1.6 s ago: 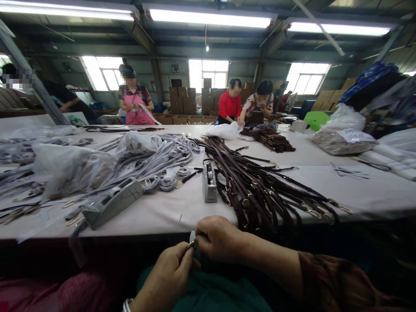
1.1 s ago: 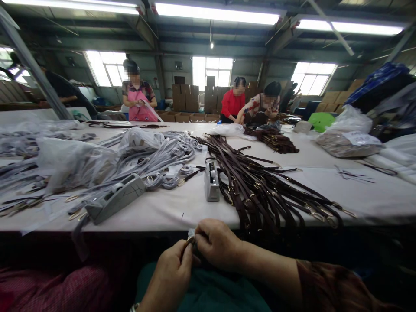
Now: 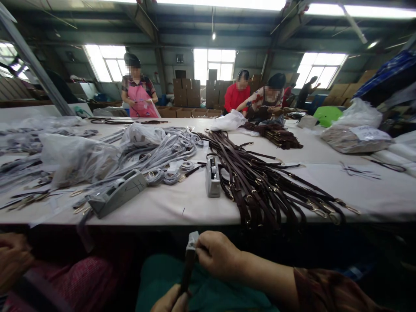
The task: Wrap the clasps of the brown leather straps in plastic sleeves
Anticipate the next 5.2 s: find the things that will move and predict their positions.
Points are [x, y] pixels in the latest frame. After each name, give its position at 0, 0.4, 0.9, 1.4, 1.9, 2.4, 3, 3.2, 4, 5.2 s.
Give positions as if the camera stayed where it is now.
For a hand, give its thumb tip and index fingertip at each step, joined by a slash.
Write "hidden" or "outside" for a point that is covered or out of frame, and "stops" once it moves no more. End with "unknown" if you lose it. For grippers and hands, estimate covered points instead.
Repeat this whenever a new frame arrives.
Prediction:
brown leather strap with gold clasp: [187, 273] [195, 247] [196, 237] [198, 236] [193, 217] [169, 163] [184, 153] [181, 158] [187, 158] [189, 167]
clear plastic sleeve: [192, 240] [199, 227] [202, 223] [203, 221] [217, 233] [201, 217] [201, 204] [205, 205] [211, 200] [196, 209]
right hand: [198, 252]/[201, 256] [203, 236]/[203, 238] [210, 229]/[210, 234] [209, 230]/[209, 235] [210, 214]/[209, 218] [205, 186]/[206, 191] [199, 157]/[196, 162] [200, 162]/[201, 170] [200, 159]/[202, 167] [193, 175]/[199, 179]

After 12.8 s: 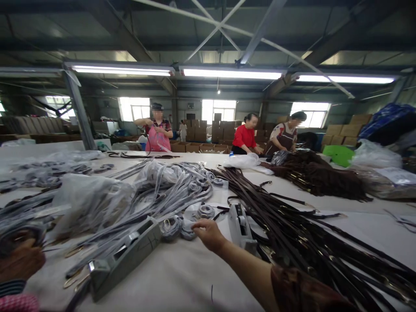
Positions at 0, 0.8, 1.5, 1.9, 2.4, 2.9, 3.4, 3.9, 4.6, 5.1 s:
brown leather strap with gold clasp: hidden hidden [158, 280] outside outside outside outside outside outside outside
clear plastic sleeve: hidden [209, 311] outside outside outside [249, 300] outside [255, 302] outside outside
right hand: [194, 229]/[190, 229] outside outside [255, 290]/[250, 292] outside [257, 297]/[262, 303] outside [259, 299]/[264, 310] outside [264, 309]/outside

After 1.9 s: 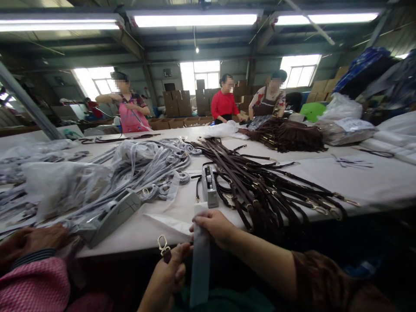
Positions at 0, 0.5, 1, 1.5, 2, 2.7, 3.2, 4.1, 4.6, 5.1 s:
brown leather strap with gold clasp: [166, 255] [159, 251] [181, 270] [171, 252] [189, 262] [185, 256] [188, 246] [151, 260] [126, 270] [167, 239]
clear plastic sleeve: [200, 256] [182, 253] [191, 225] [188, 237] [191, 224] [188, 236] [198, 237] [190, 278] [196, 265] [217, 272]
left hand: [184, 245]/[190, 250] [184, 240]/[184, 243] [182, 250]/[196, 258] [183, 242]/[185, 247] [200, 255]/[204, 273] [200, 251]/[198, 267] [187, 261]/[189, 279] unknown
right hand: [191, 217]/[193, 221] [188, 244]/[194, 263] [195, 222]/[202, 225] [190, 235]/[199, 239] [192, 221]/[199, 228] [186, 247]/[190, 250] [191, 225]/[201, 232] [192, 309]/[176, 268] unknown

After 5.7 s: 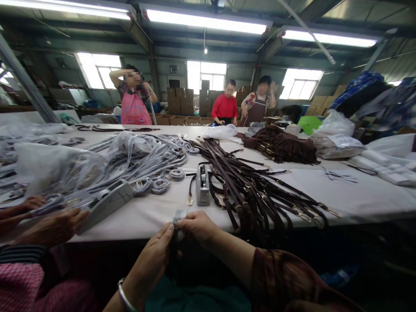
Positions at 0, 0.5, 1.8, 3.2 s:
brown leather strap with gold clasp: [174, 236] [175, 234] [183, 242] hidden
clear plastic sleeve: [179, 220] [184, 217] [185, 234] [182, 239]
left hand: [175, 225]/[180, 219] [176, 248]/[178, 263] [190, 247]/[191, 236] [190, 245]/[190, 256]
right hand: [176, 224]/[181, 228] [181, 223]/[189, 233] [191, 244]/[190, 240] [188, 237]/[187, 241]

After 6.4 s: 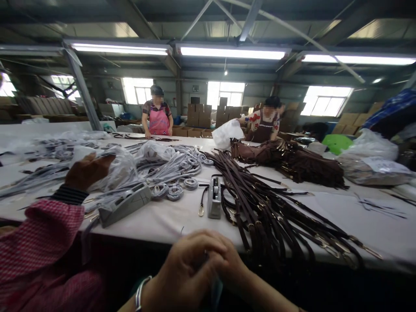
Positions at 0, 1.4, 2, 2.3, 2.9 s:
brown leather strap with gold clasp: hidden [194, 231] [180, 252] [184, 262] [185, 271]
clear plastic sleeve: [215, 290] [212, 248] [211, 260] [197, 256] [192, 244]
left hand: [216, 263]/[220, 256] [185, 237]/[186, 233] [175, 266]/[178, 266] [185, 265]/[185, 278] [189, 252]/[192, 257]

